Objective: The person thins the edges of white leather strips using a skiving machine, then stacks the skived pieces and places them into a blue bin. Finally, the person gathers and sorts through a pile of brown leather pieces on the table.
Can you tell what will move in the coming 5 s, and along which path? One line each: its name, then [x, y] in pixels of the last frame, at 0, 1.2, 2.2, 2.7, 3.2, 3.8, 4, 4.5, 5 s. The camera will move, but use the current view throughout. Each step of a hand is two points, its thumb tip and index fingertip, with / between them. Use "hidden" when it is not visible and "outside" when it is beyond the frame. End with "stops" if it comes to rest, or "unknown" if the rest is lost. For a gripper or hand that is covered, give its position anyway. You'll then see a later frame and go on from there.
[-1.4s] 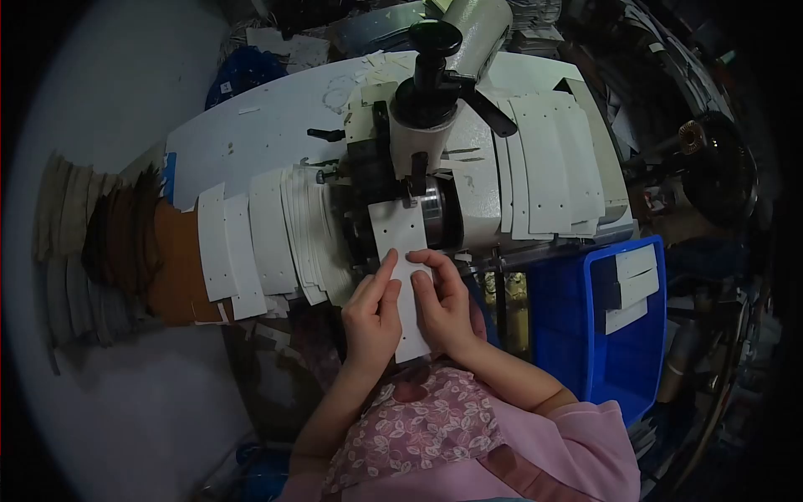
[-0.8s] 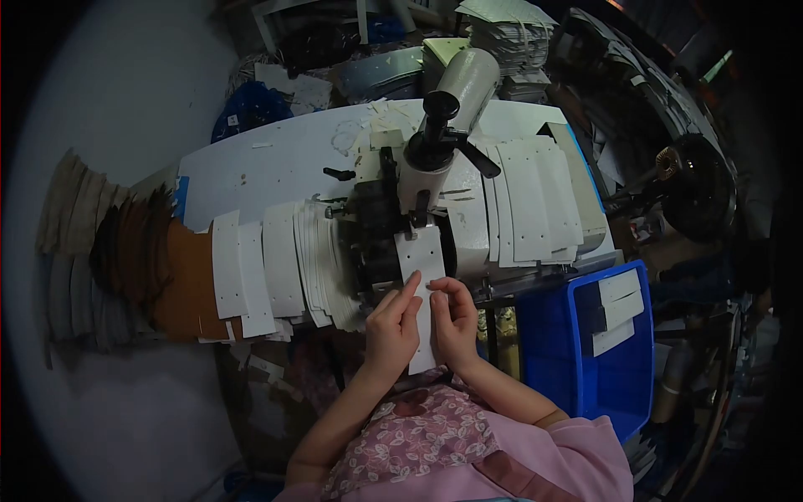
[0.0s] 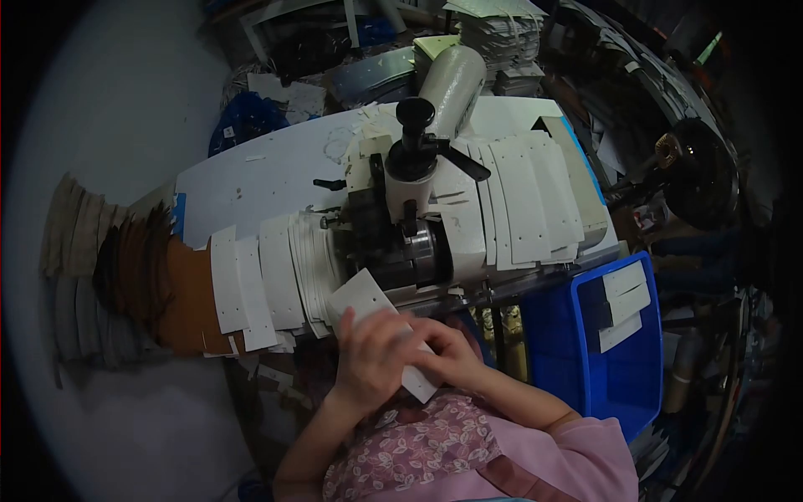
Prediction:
white leather strip with holes: [386, 336] [479, 280] [529, 203] stops
white leather strip with holes: [226, 280] [226, 280] [329, 299] [394, 312] [401, 312] [410, 334] [405, 332] [394, 312] [447, 300]
left hand: [403, 346]/[416, 323] [374, 291]/[372, 265] [303, 312]/[303, 310] [382, 315]/[373, 284] [390, 309]/[382, 280] [436, 346]/[448, 331] [415, 323]/[416, 306] [386, 323]/[376, 296] [435, 311]/[432, 281]
right hand: [404, 360]/[397, 324] [492, 275]/[485, 281] [398, 330]/[406, 309] [406, 305]/[400, 300] [415, 299]/[408, 294] [446, 375]/[464, 280] [416, 352]/[411, 307] [403, 313]/[395, 314] [455, 304]/[445, 307]

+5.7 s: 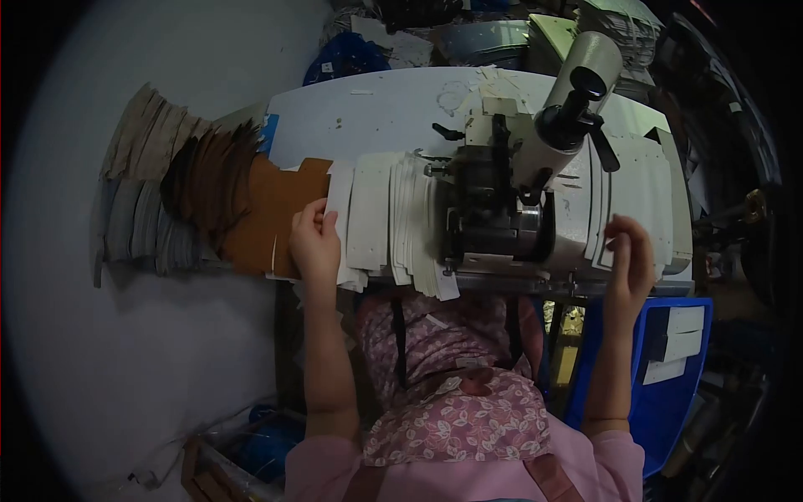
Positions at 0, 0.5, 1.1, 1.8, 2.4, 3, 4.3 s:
white leather strip with holes: [339, 222] [486, 278] [486, 281] [504, 283] [483, 303] [485, 279] [639, 222]
left hand: [337, 216]/[326, 206] [467, 292]/[468, 262] [475, 289]/[472, 255] [496, 288]/[496, 255] [513, 326]/[535, 309] [478, 276]/[477, 243] [373, 223]/[339, 202]
right hand: [622, 237]/[614, 220] [491, 278]/[482, 268] [493, 277]/[480, 273] [515, 277]/[499, 268] [500, 345]/[503, 292] [500, 275]/[489, 279] [651, 212]/[640, 202]

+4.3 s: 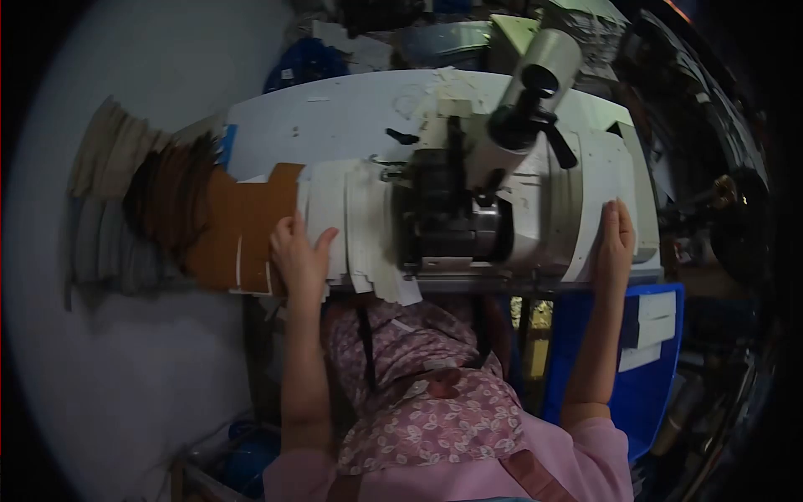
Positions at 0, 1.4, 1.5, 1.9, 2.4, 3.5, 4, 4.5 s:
white leather strip with holes: [601, 216] [587, 203] stops
white leather strip with holes: [327, 216] [327, 216] [327, 216] [327, 216] [375, 247] [457, 281] [467, 310] [458, 290]
brown leather strip: [282, 221] [247, 173] [227, 175] [213, 240] hidden hidden hidden hidden
left hand: [331, 232]/[296, 212] [264, 170]/[246, 159] [241, 200]/[224, 190] [336, 235]/[304, 218] [364, 261]/[346, 228] [449, 275]/[450, 249] [469, 313]/[491, 296] [441, 301]/[436, 266]
right hand: [614, 205]/[602, 196] [547, 267]/[538, 257] [545, 269]/[537, 259] [492, 279]/[480, 275] [454, 295]/[463, 275] [469, 268]/[467, 260] [533, 294]/[596, 261] [456, 286]/[454, 274]

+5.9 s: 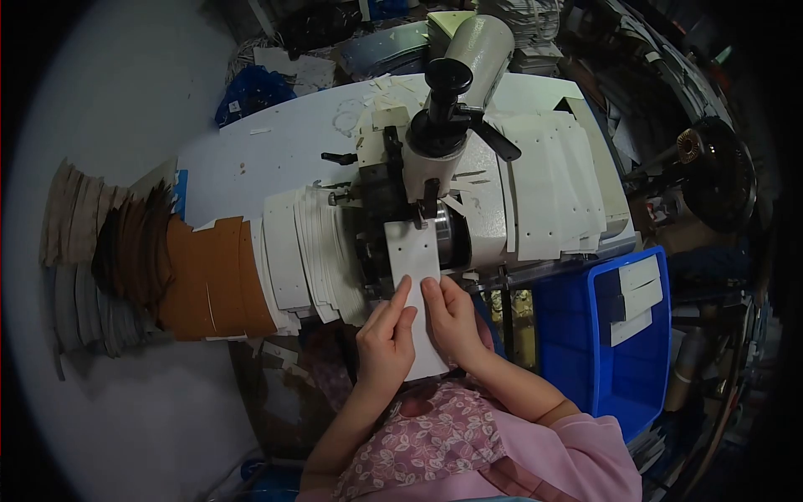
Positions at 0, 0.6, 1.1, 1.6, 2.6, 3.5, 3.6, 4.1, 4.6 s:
white leather strip with holes: [418, 299] [574, 271] [554, 199] stops
white leather strip with holes: [282, 251] [282, 251] [282, 251] [285, 250] [408, 300] [427, 326] [418, 330] [406, 299] [424, 297]
left hand: [411, 310]/[408, 276] [324, 281]/[322, 262] [303, 278]/[267, 266] [282, 263]/[268, 259] [396, 301]/[390, 272] [440, 341]/[462, 317] [447, 343]/[471, 323] [396, 309]/[388, 278] [415, 296]/[413, 264]
right hand: [427, 281]/[416, 288] [561, 269]/[566, 275] [611, 177]/[619, 150] [490, 293]/[482, 279] [422, 299]/[414, 281] [470, 337]/[514, 264] [441, 370]/[435, 292] [416, 303]/[407, 305] [435, 293]/[425, 293]

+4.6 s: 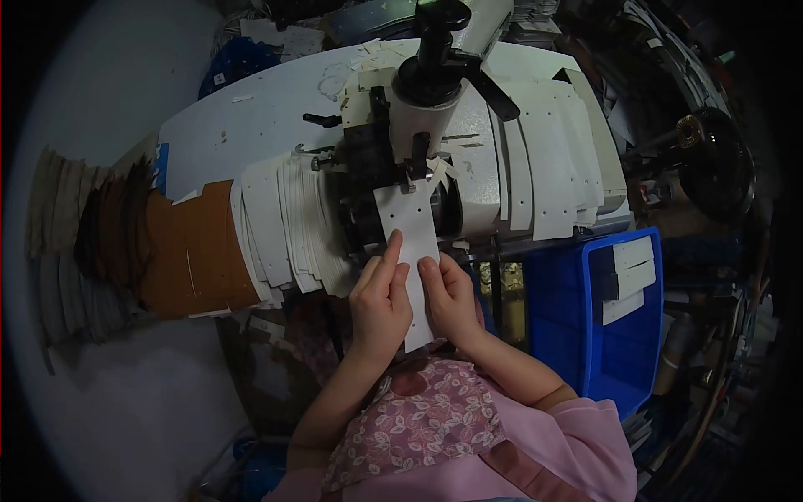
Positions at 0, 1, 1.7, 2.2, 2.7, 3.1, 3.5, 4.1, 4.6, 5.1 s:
white leather strip with holes: [412, 266] [553, 171] [553, 171] [553, 171] [553, 171] [553, 171] [553, 171] [553, 171] [553, 171] hidden
white leather strip with holes: [263, 226] [263, 226] [394, 269] [403, 267] [428, 258] [412, 296] [392, 268] [413, 262] [533, 251] [552, 171]
left hand: [402, 265]/[399, 231] [265, 225]/[242, 218] [382, 273]/[373, 242] [392, 268]/[386, 239] [410, 265]/[406, 235] [439, 316]/[457, 298] [389, 287]/[378, 255] [406, 263]/[403, 228] [456, 292]/[461, 259] [542, 237]/[537, 182]
right hand: [424, 262]/[412, 262] [583, 184]/[580, 160] [400, 269]/[402, 254] [413, 266]/[414, 254] [428, 262]/[431, 253] [451, 323]/[491, 243] [400, 283]/[400, 264] [425, 260]/[415, 259] [540, 250]/[536, 262] [595, 137]/[588, 122]

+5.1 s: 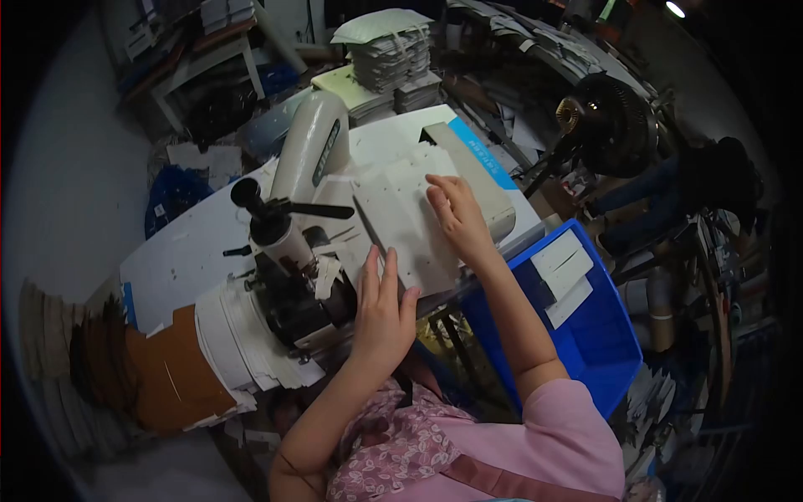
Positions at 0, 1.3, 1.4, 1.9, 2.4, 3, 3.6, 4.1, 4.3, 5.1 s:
stack of white leather strips: [415, 222] [432, 196] [435, 205] [427, 193] [430, 191] [447, 192] [440, 190] [438, 194] [439, 197] [430, 194]
left hand: [413, 292]/[392, 252] [429, 233]/[357, 193] [420, 224]/[343, 178] [443, 255]/[437, 219] [433, 217]/[425, 207] [430, 219]/[404, 159] [430, 214]/[376, 158] [430, 218]/[385, 167] [426, 218]/[378, 166] [418, 213]/[373, 180]
right hand: [433, 190]/[431, 177] [453, 207]/[426, 142] [451, 216]/[420, 156] [438, 214]/[425, 163] [433, 198]/[422, 157] [490, 212]/[486, 145] [477, 205]/[492, 149] [478, 207]/[501, 153] [485, 211]/[502, 151] [476, 207]/[489, 160]

